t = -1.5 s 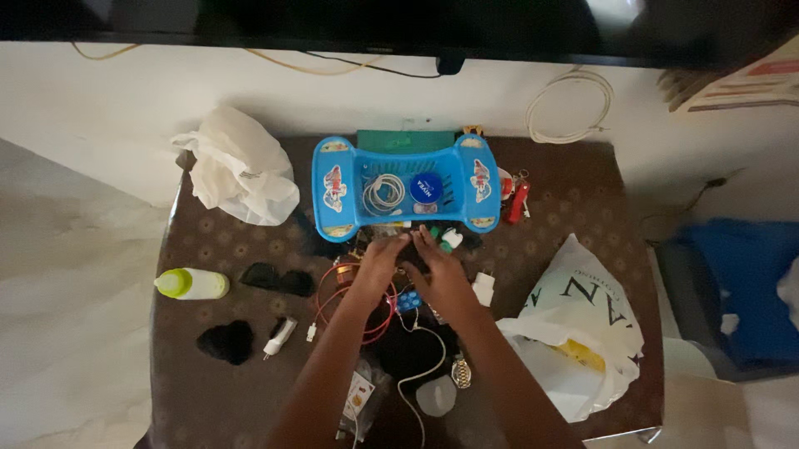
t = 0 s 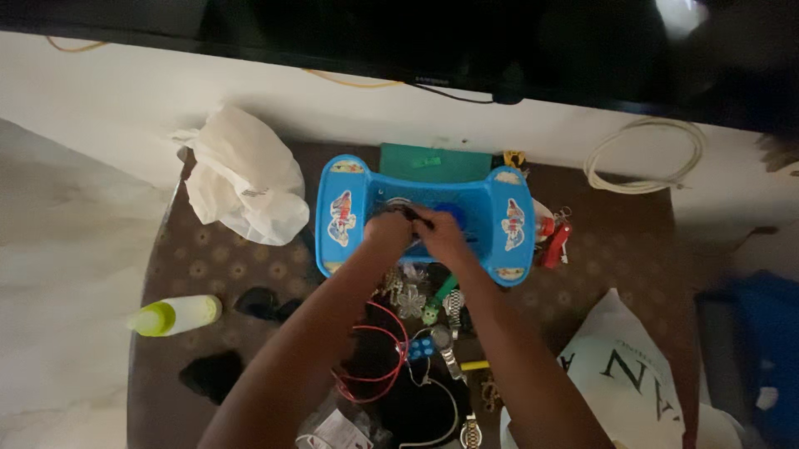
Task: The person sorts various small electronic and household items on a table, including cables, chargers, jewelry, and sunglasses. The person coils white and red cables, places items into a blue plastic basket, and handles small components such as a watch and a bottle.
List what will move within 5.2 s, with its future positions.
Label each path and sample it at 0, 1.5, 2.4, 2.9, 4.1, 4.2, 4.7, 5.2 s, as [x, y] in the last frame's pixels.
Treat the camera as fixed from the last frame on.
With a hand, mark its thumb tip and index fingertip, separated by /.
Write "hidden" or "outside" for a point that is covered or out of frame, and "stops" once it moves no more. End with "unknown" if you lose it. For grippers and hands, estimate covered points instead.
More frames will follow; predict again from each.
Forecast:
small black coiled cable: [413, 217] [387, 221] stops
small metal clip: hidden hidden hidden hidden [434, 301] [427, 313] [445, 277] [445, 240]
red cable: [372, 352] [372, 352] [372, 352] [350, 341] [342, 354] [344, 361] stops
left hand: [404, 234]/[405, 224] [388, 246]/[351, 179] [412, 339]/[411, 333] [386, 377]/[389, 344] [392, 353]/[388, 342] [413, 334]/[406, 322] [442, 271]/[442, 255] [429, 235]/[438, 233]
right hand: [413, 221]/[408, 203] [396, 232]/[390, 217] [454, 313]/[452, 303] [428, 391]/[430, 370] [431, 299]/[435, 288] [440, 321]/[440, 312] [452, 288]/[451, 284] [460, 238]/[452, 224]

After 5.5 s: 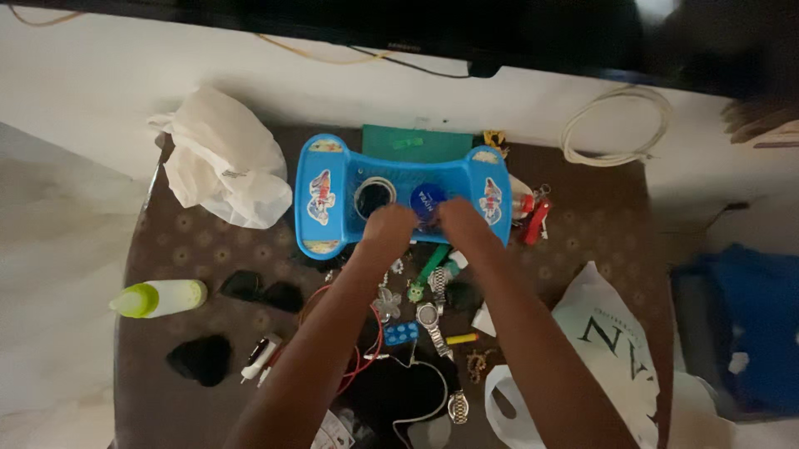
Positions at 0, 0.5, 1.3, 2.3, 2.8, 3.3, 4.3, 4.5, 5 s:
tan bead necklace: [360, 272] [360, 272] [360, 272] [360, 272] [360, 272] [359, 288] outside outside [432, 447]
silver bead necklace: [396, 267] [396, 267] [396, 267] [396, 267] [396, 267] [396, 267] [368, 281] [377, 279] [359, 263]
thin black cable bundle: [316, 267] [316, 267] [316, 267] [331, 271] [326, 292] [311, 287] [296, 329] stops
blue blister pack: [401, 333] [401, 333] [401, 333] [410, 340] [403, 348] stops
left hand: [402, 229]/[403, 229] [401, 241]/[408, 234] [393, 311]/[389, 294] [380, 280]/[361, 245] [365, 309]/[353, 301] [337, 311]/[335, 312] [390, 324]/[391, 317] [384, 315]/[389, 306] [377, 313]/[377, 299]
right hand: [446, 221]/[437, 218] [454, 230]/[445, 226] [434, 307]/[431, 288] [427, 345]/[429, 339] [411, 343]/[413, 338] [381, 299]/[366, 264] [532, 387]/[531, 347] [523, 396]/[516, 356] [465, 412]/[459, 395]

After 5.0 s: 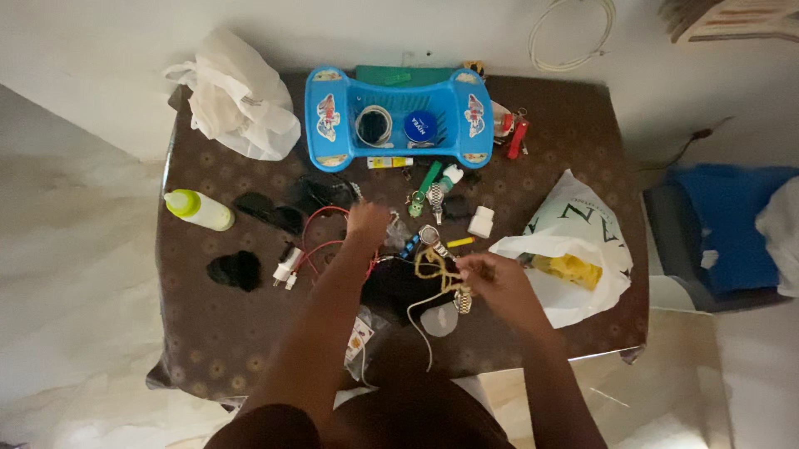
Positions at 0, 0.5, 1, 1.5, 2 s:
tan bead necklace: [437, 266] [444, 266] [455, 262] [401, 270] [415, 268]
silver bead necklace: [360, 196] [388, 199] [428, 250] [389, 246] [393, 260]
left hand: [380, 234]/[378, 224] [399, 190]/[396, 184] [444, 261]/[449, 246] [399, 251]/[405, 246] [409, 264]/[413, 254]
right hand: [463, 275]/[457, 266] [476, 244]/[470, 231] [470, 244]/[458, 227] [487, 233]/[462, 225] [431, 137]/[427, 134]

